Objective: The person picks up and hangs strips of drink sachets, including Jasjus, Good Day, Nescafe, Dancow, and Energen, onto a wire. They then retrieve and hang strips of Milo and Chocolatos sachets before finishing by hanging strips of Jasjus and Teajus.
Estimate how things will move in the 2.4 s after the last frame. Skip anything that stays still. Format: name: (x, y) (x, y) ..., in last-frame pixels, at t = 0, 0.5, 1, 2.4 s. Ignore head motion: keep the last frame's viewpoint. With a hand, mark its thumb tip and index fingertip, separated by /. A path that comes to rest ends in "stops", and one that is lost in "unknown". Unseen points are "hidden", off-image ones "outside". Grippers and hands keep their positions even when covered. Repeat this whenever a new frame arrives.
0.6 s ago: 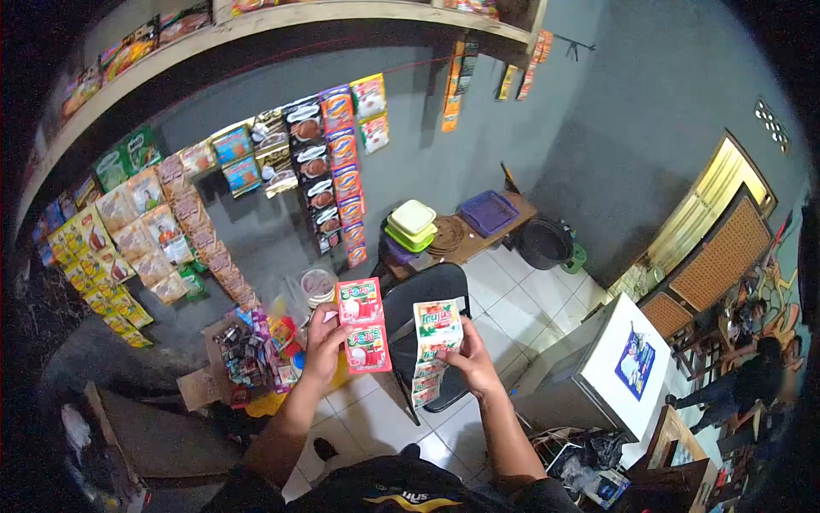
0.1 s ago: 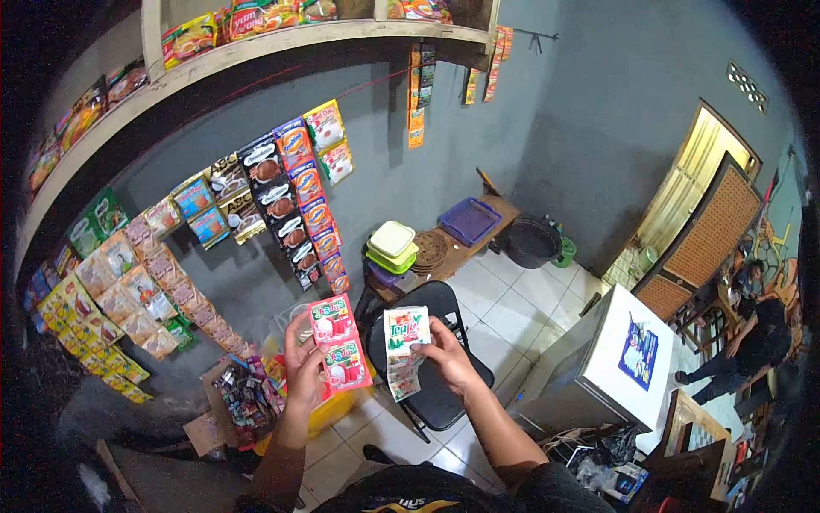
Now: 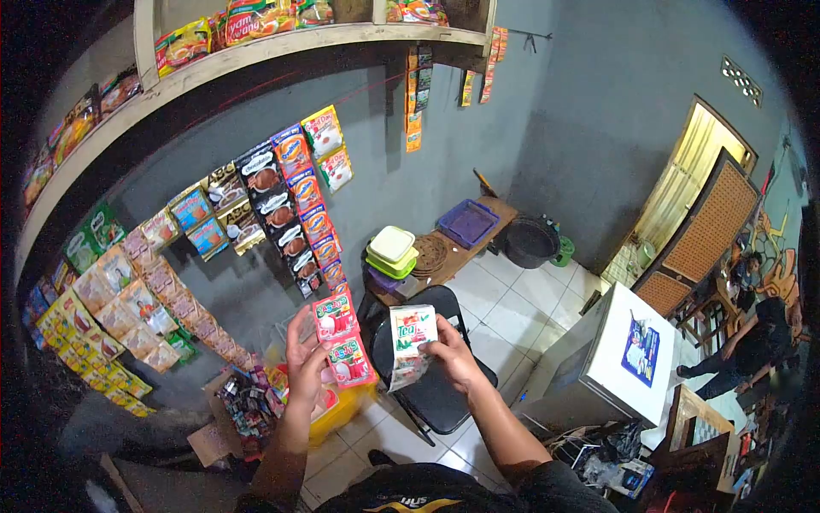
pink Jasjus sachet strip: (343, 339) (331, 263) (368, 126) (377, 65)
white and green Teajus sachet strip: (411, 344) (421, 285) (439, 158) (420, 93)
left hand: (329, 342)/(308, 309) (322, 273)/(318, 240) (362, 137)/(364, 108) (373, 54)/(375, 39)
right hand: (423, 350)/(417, 320) (427, 270)/(428, 260) (436, 122)/(434, 122) (412, 51)/(410, 48)

